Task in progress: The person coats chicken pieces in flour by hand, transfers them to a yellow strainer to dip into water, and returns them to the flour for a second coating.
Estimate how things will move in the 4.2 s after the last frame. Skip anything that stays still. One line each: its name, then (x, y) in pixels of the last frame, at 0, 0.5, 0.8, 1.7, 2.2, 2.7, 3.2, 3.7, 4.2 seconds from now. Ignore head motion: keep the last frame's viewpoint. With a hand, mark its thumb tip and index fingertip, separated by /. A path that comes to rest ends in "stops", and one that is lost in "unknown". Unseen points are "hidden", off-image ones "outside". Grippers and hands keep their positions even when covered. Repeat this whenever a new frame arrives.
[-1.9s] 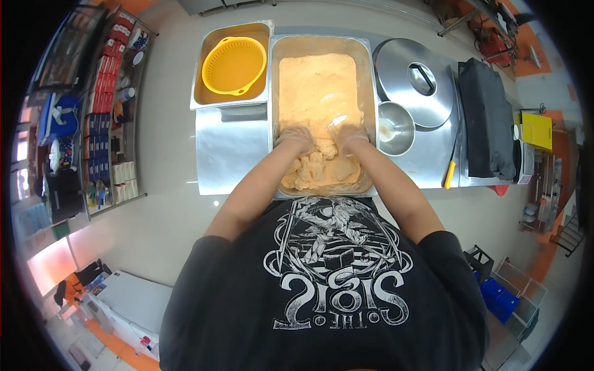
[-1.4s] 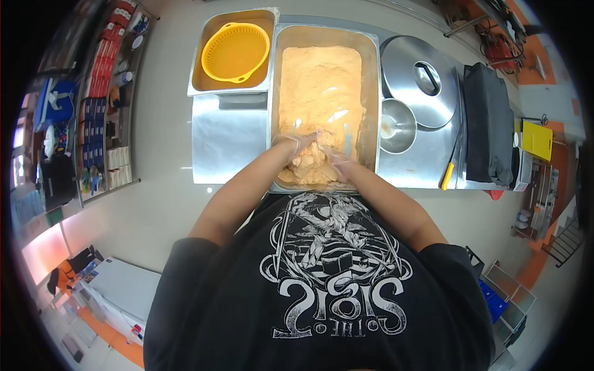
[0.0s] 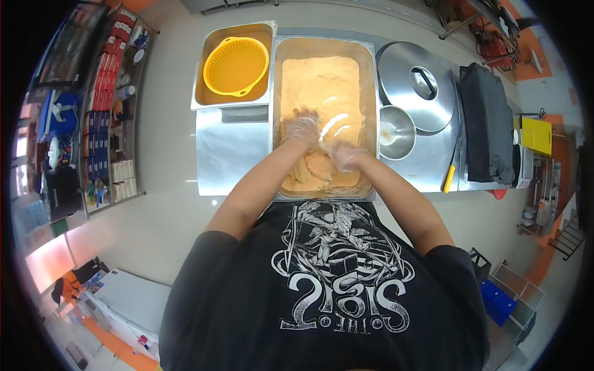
left hand: (321, 121)/(310, 105) (320, 145)/(308, 148) (321, 138)/(318, 142) (317, 120)/(303, 113) (309, 137)/(303, 135) (311, 135)/(299, 130) (310, 154)/(300, 150) (315, 139)/(302, 139) (321, 145)/(309, 151)
right hand: (330, 159)/(334, 152) (317, 150)/(311, 153) (321, 142)/(315, 145) (314, 146)/(316, 142) (330, 167)/(328, 159) (316, 152)/(312, 157) (327, 128)/(335, 124) (330, 148)/(336, 147) (322, 150)/(319, 155)

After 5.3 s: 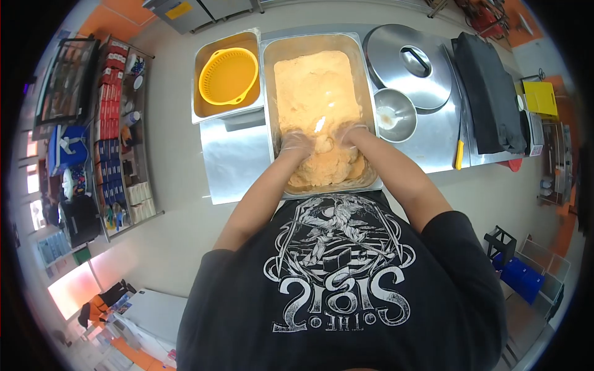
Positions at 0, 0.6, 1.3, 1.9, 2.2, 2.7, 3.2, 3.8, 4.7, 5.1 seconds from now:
flour-coated chicken pieces: (325, 162) (318, 166) (318, 157) (321, 162) (318, 157) (321, 149) (316, 160) (322, 158) (323, 145) (320, 158)
left hand: (315, 135)/(305, 134) (321, 137)/(314, 142) (313, 133)/(302, 134) (316, 138)/(303, 143) (309, 133)/(303, 142) (305, 145)/(303, 141) (314, 118)/(305, 123) (316, 144)/(307, 144) (314, 151)/(308, 139) (308, 121)/(301, 121)
right hand: (343, 138)/(340, 135) (317, 143)/(325, 150) (324, 142)/(324, 137) (333, 161)/(328, 155) (319, 148)/(312, 147) (334, 140)/(334, 138) (320, 144)/(314, 140) (342, 154)/(337, 146) (303, 101)/(311, 97) (314, 133)/(311, 132)

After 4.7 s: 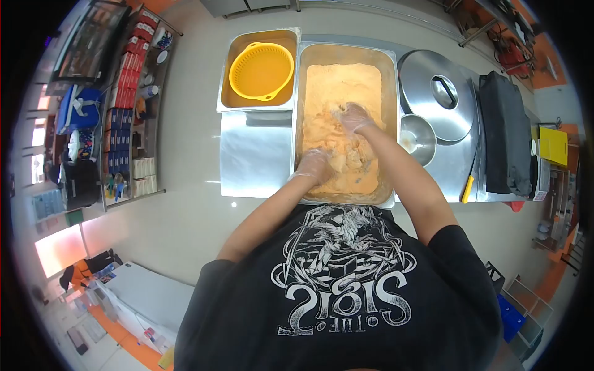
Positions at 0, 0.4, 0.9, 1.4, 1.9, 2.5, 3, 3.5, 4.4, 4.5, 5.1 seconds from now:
flour-coated chicken pieces: (343, 158) (338, 170) (339, 177) (337, 179) (341, 156) (344, 173) (337, 169) (342, 148) (334, 178) (334, 176) (341, 169)
left hand: (334, 163)/(330, 149) (337, 134)/(329, 131) (345, 149)/(328, 151) (341, 156)/(329, 155) (335, 167)/(324, 158) (340, 155)/(325, 147) (334, 151)/(329, 149) (329, 149)/(319, 138) (343, 153)/(328, 150) (341, 148)/(327, 148) (332, 142)/(325, 130)
right hand: (333, 111)/(340, 108) (335, 144)/(333, 142) (348, 157)/(350, 158) (350, 168)/(345, 164) (348, 135)/(357, 127) (354, 174)/(357, 167) (343, 146)/(340, 148) (352, 151)/(358, 143) (349, 174)/(346, 169) (341, 168)/(338, 164) (364, 154)/(367, 154)

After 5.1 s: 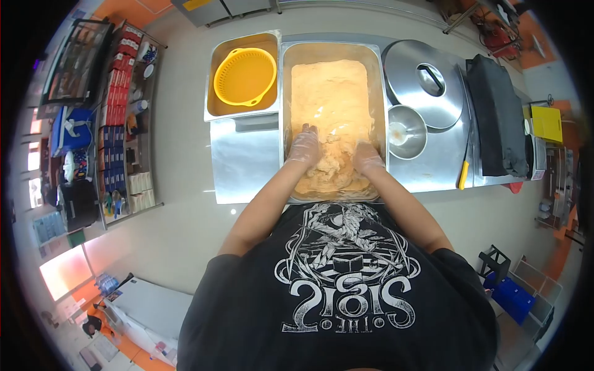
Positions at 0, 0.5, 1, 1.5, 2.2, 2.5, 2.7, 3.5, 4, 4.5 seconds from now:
flour-coated chicken pieces: (333, 167) (334, 163) (329, 165) (324, 159) (329, 107) (273, 68) (244, 77) (331, 174) (324, 167) (343, 127)
left hand: (321, 141)/(313, 129) (333, 133)/(330, 133) (311, 136)/(310, 136) (314, 137)/(309, 136) (321, 102)/(317, 99) (259, 68)/(259, 66) (232, 70)/(229, 68) (326, 163)/(327, 157) (317, 140)/(315, 137) (333, 120)/(331, 118)
right hand: (354, 150)/(358, 150) (352, 139)/(352, 140) (357, 134)/(355, 133) (357, 134)/(357, 132) (334, 101)/(340, 99) (281, 55)/(290, 50) (250, 64)/(260, 62) (348, 170)/(351, 167) (357, 171)/(358, 170) (349, 121)/(353, 118)

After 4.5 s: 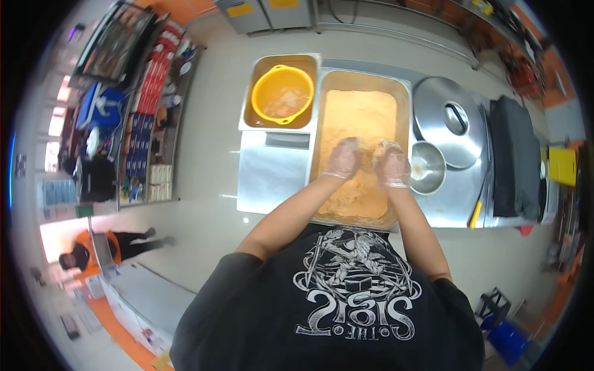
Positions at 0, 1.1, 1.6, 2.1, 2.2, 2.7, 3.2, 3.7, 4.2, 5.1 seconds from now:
flour-coated chicken pieces: (368, 156) (338, 193) (342, 198) (341, 196) (344, 196) (357, 164) (364, 145) (337, 127) (286, 93) (283, 96)
left hand: (360, 149)/(358, 146) (327, 146)/(323, 141) (329, 191)/(325, 190) (329, 188)/(328, 186) (328, 191)/(327, 189) (347, 160)/(345, 161) (354, 146)/(353, 139) (318, 119)/(313, 113) (265, 93)/(264, 86) (346, 152)/(342, 147)
right hand: (374, 152)/(379, 149) (351, 171)/(347, 157) (349, 197)/(355, 188) (353, 194)/(353, 186) (354, 193)/(355, 187) (363, 161)/(371, 161) (374, 143)/(381, 141) (351, 116)/(361, 118) (296, 86)/(298, 82) (337, 193)/(337, 182)

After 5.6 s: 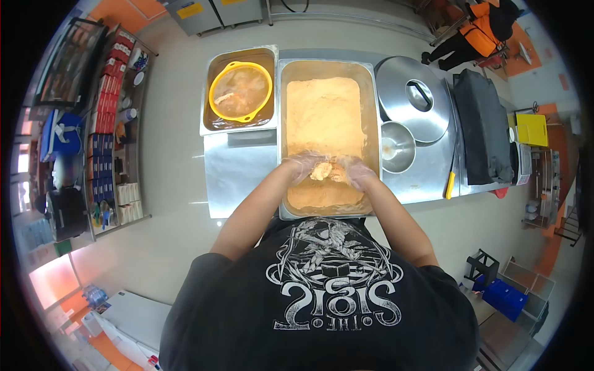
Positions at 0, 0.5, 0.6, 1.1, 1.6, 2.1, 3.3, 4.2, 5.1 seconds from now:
flour-coated chicken piece: (322, 172) (322, 162) (322, 161) (367, 138) (247, 94) hidden hidden hidden hidden
left hand: (328, 152)/(325, 155) (321, 145)/(317, 149) (322, 146)/(317, 150) (326, 151)/(317, 148) (301, 169)/(300, 166) (238, 157)/(239, 155) (228, 151)/(230, 150) (229, 159)/(231, 157) (222, 129)/(223, 127)
right hand: (338, 161)/(335, 159) (321, 168)/(329, 152) (324, 164)/(329, 150) (359, 132)/(363, 129) (254, 86)/(257, 82) (230, 101)/(231, 98) (256, 90)/(261, 89) (243, 67)/(240, 61) (268, 69)/(274, 69)

